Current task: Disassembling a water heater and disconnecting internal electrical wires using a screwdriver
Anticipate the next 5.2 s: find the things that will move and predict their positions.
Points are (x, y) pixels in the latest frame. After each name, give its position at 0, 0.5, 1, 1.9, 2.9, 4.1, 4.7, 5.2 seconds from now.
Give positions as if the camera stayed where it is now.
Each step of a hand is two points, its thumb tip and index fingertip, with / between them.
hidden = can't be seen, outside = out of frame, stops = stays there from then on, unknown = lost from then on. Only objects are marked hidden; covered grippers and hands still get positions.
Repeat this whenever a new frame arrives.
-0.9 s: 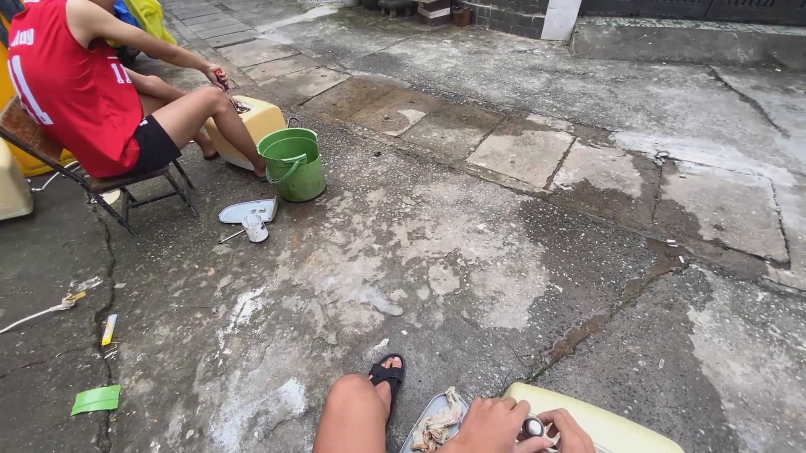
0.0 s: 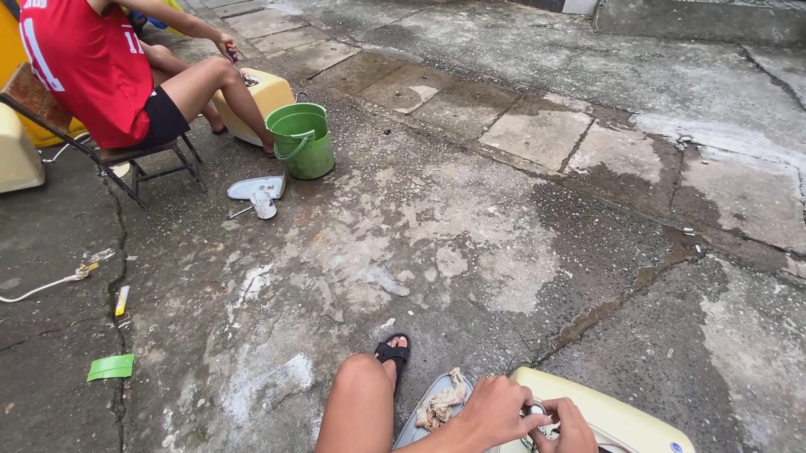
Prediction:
small round black and white part: (536, 411) (534, 410) (535, 413) (528, 406) (538, 406) hidden (552, 418) hidden
left hand: (550, 419)/(529, 407) (546, 419)/(528, 404) (544, 418)/(552, 408) (536, 414)/(514, 406) (541, 413)/(535, 396) (522, 402)/(515, 393) (522, 400)/(517, 395) (518, 390)/(517, 386)
right hand: (535, 428)/(544, 410) (529, 425)/(536, 406) (528, 425)/(542, 417) (530, 408)/(546, 413) (533, 421)/(544, 409) (548, 413)/(568, 421) (553, 427)/(560, 401) (546, 415)/(557, 413)

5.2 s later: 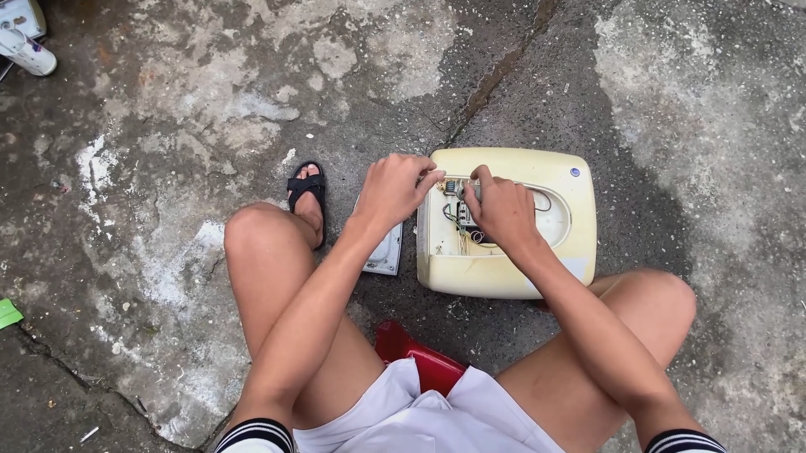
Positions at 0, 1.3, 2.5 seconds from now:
left hand: (436, 175)/(434, 171) (427, 174)/(427, 174) (426, 205)/(412, 202)
right hand: (467, 187)/(477, 181) (464, 181)/(488, 188) (469, 170)/(492, 170)

